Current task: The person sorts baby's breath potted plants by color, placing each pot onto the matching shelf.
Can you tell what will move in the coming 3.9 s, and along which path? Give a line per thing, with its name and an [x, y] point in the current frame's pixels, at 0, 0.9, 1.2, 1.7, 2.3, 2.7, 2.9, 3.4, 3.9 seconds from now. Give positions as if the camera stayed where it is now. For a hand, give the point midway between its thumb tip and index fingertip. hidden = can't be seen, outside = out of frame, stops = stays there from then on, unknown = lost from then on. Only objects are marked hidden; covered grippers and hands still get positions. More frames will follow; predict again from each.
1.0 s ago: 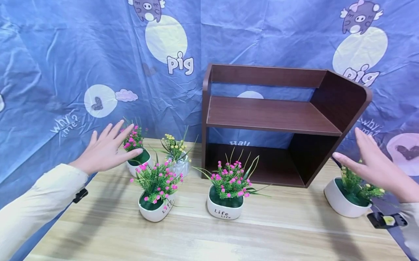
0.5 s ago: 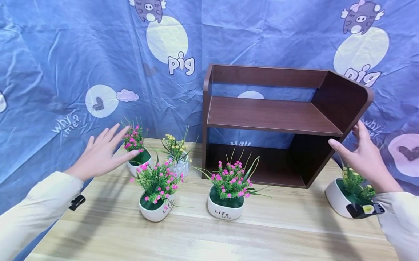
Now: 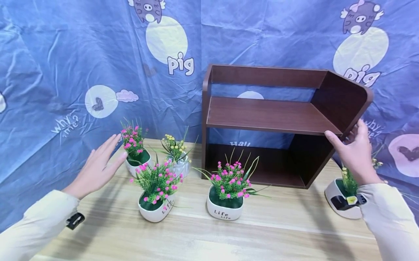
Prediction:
pink baby's breath in white pot: [137, 152] [137, 152] [137, 152] [137, 152] [136, 151] [136, 151] [136, 151] [134, 151] [127, 145]
left hand: [124, 145] [124, 168] [126, 169] [130, 170] [132, 165] [128, 165] [129, 165] [131, 163] [130, 155]

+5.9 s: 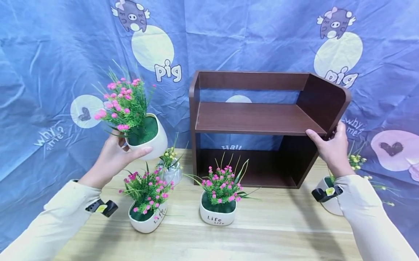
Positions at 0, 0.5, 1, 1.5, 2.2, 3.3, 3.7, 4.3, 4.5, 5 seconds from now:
pink baby's breath in white pot: [137, 124] [161, 132] [200, 145] [237, 142] [283, 111] [291, 99] [291, 98] [290, 96] stops
left hand: [145, 132] [169, 147] [203, 160] [235, 155] [279, 121] [287, 106] [285, 109] [287, 116] [291, 122] [295, 123]

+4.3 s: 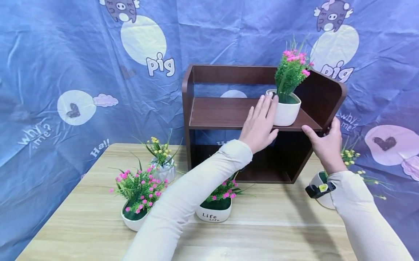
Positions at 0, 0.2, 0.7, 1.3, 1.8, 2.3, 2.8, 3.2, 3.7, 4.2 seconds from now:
left hand: [284, 112] [288, 118] [291, 119] [290, 120] [288, 120] [290, 120] [284, 118] [268, 120] [223, 133] [168, 153]

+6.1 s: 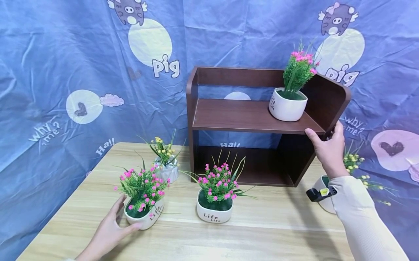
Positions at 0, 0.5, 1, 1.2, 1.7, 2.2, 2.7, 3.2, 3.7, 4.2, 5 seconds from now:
pink baby's breath in white pot: [143, 199] [144, 199] [143, 199] [144, 199] [145, 199] [149, 196] [155, 180] [172, 172] [193, 161] [218, 141] [236, 105]
left hand: [133, 209] [136, 211] [138, 212] [138, 211] [138, 212] [142, 209] [145, 196] [165, 185] [186, 174] [210, 155] [236, 120]

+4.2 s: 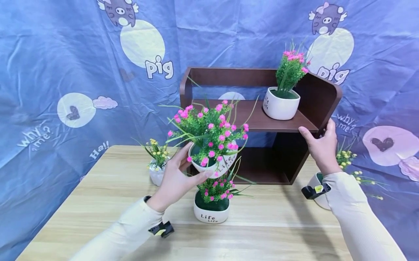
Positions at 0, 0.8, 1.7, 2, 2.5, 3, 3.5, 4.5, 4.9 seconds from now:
pink baby's breath in white pot: [211, 141] [230, 105] [234, 91] [235, 90] [238, 90] [239, 89] [242, 90] [245, 87] [245, 87]
left hand: [205, 156] [230, 120] [232, 104] [233, 101] [234, 105] [235, 106] [241, 110] [247, 112] unknown

